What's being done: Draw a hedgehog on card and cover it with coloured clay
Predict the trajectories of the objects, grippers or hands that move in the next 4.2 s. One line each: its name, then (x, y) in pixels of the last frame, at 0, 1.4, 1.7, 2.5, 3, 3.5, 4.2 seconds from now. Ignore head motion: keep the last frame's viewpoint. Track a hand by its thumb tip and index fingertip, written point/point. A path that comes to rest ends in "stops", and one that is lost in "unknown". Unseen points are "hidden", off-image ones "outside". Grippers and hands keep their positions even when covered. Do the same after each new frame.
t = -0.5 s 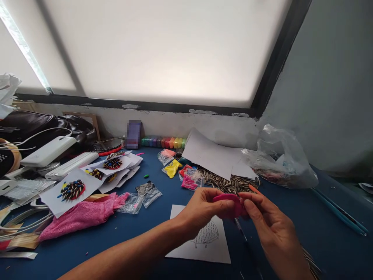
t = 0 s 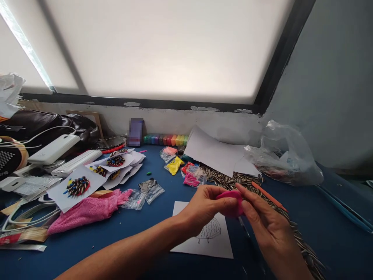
flattened magenta clay piece: (231, 203) (234, 202) (230, 200) (230, 205) (236, 208) (242, 212) (247, 210)
left hand: (246, 201)/(241, 205) (250, 212)/(239, 197) (244, 211)/(228, 193) (241, 218)/(230, 184) (251, 218)/(235, 206) (255, 216)/(246, 223) (256, 218)/(259, 226)
right hand: (242, 200)/(233, 186) (249, 196)/(243, 204) (253, 195)/(265, 218) (239, 203)/(233, 207) (240, 200)/(235, 206) (245, 197)/(235, 205) (241, 200)/(233, 203)

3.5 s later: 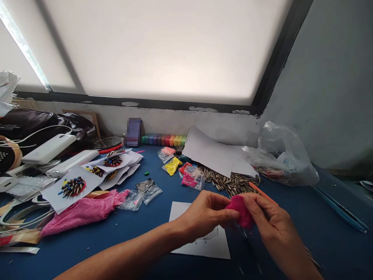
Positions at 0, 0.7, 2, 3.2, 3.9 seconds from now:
flattened magenta clay piece: (240, 211) (244, 209) (243, 211) (227, 203) (225, 200)
left hand: (252, 215)/(244, 222) (253, 217)/(256, 225) (253, 225)/(250, 224) (243, 206)/(233, 202) (240, 198)/(235, 203)
right hand: (242, 196)/(232, 205) (238, 199)/(231, 202) (237, 199)/(231, 199) (238, 198)/(233, 206) (235, 202)/(228, 187)

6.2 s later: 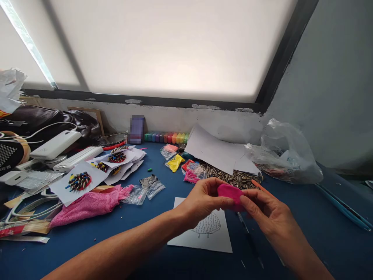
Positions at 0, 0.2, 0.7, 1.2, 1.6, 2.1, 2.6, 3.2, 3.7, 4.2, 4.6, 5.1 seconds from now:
flattened magenta clay piece: (231, 196) (234, 198) (233, 204) (244, 199) (244, 198) (244, 198) (240, 201) (220, 213) (218, 219) (212, 222) stops
white card with hedgehog drawing: (200, 224) (200, 224) (200, 224) (200, 224) (200, 224) (200, 224) (200, 224) (199, 231) (210, 230) (209, 227) stops
left hand: (242, 205)/(233, 192) (242, 206)/(234, 193) (239, 196)/(231, 204) (241, 200)/(232, 197) (241, 202)/(235, 209) (242, 202)/(238, 213) (210, 188)/(214, 188) (198, 206)/(197, 205) (208, 204)/(210, 204) stops
right hand: (238, 195)/(235, 198) (238, 196)/(236, 203) (238, 195)/(234, 201) (239, 192)/(237, 198) (238, 196)/(238, 192) (235, 197)/(237, 195) (236, 194)/(232, 193) (220, 204)/(222, 211) (217, 209)/(218, 215) (210, 211)/(214, 224) (214, 213)/(217, 221) (213, 212)/(216, 222)

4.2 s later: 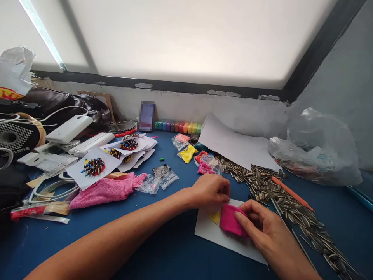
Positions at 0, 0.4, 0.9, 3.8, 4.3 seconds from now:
left hand: (226, 200)/(226, 198) (226, 200)/(226, 200) (226, 199)/(225, 200) (212, 233)/(228, 206) (219, 242)/(229, 208)

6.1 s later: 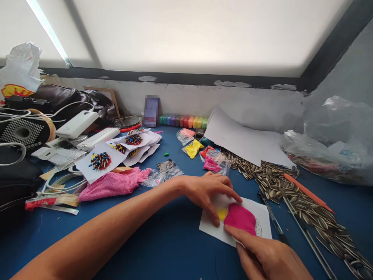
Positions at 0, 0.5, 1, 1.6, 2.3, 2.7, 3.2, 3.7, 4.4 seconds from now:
left hand: (226, 229)/(242, 205) (223, 228)/(241, 205) (227, 229)/(241, 205) (226, 228)/(241, 205) (228, 235)/(248, 208) (231, 236)/(247, 210) (229, 236)/(247, 209) (239, 251)/(264, 213) (240, 256)/(261, 219)

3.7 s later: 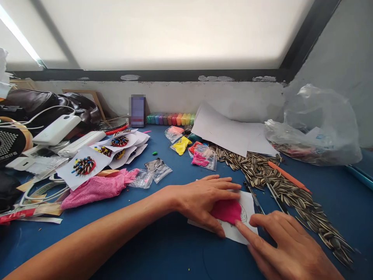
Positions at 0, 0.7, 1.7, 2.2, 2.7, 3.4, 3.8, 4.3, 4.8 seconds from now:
right hand: (258, 238)/(238, 226) (257, 237)/(240, 222) (260, 232)/(247, 221) (260, 234)/(245, 219) (258, 237)/(242, 221) (245, 241)/(228, 221) (250, 242)/(235, 223) (251, 238)/(238, 217) (253, 232)/(241, 214)

